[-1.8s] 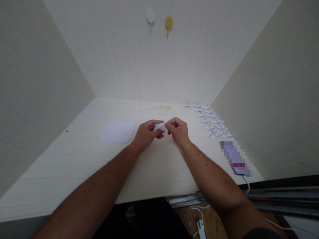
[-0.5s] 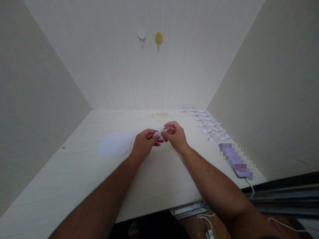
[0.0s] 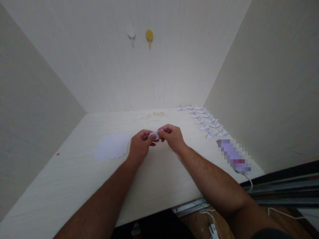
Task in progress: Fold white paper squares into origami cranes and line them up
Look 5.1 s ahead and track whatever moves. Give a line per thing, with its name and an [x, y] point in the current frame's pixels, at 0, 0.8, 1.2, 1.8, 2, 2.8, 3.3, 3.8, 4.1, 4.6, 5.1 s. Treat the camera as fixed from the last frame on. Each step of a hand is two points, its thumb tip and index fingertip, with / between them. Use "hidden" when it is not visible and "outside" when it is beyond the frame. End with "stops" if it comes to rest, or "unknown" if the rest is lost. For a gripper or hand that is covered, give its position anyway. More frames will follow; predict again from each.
left hand: [158, 134]/[154, 134] [158, 135]/[155, 138] [156, 135]/[152, 137] [157, 135]/[153, 137] [157, 135]/[154, 138] [157, 136]/[152, 139] [157, 136]/[152, 140] [157, 136]/[155, 140] [155, 135]/[155, 138] [158, 136]/[157, 138] [158, 136]/[158, 140]
right hand: [157, 132]/[159, 132] [158, 131]/[159, 134] [169, 120]/[168, 126] [158, 131]/[160, 132] [159, 131]/[160, 132] [160, 130]/[161, 131] [161, 130]/[162, 131] [161, 130]/[163, 133] [160, 131]/[162, 134] [162, 129]/[164, 133] [162, 129]/[164, 132]

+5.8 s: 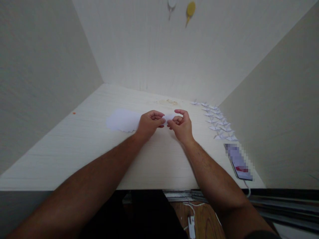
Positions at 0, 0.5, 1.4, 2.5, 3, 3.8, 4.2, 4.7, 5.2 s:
right hand: [168, 121]/[176, 112] [168, 122]/[174, 114] [168, 121]/[170, 120] [170, 121]/[172, 119] [168, 121]/[170, 122] [166, 123]/[169, 126] [167, 121]/[169, 122] [169, 118]/[173, 121] [166, 122]/[167, 119]

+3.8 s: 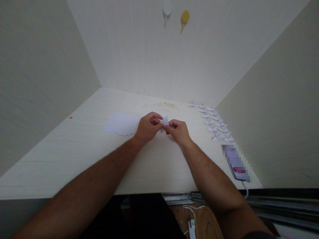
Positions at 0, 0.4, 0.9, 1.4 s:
right hand: [164, 126]/[167, 129] [165, 124]/[167, 125] [167, 121]/[171, 124] [164, 125]/[165, 122]

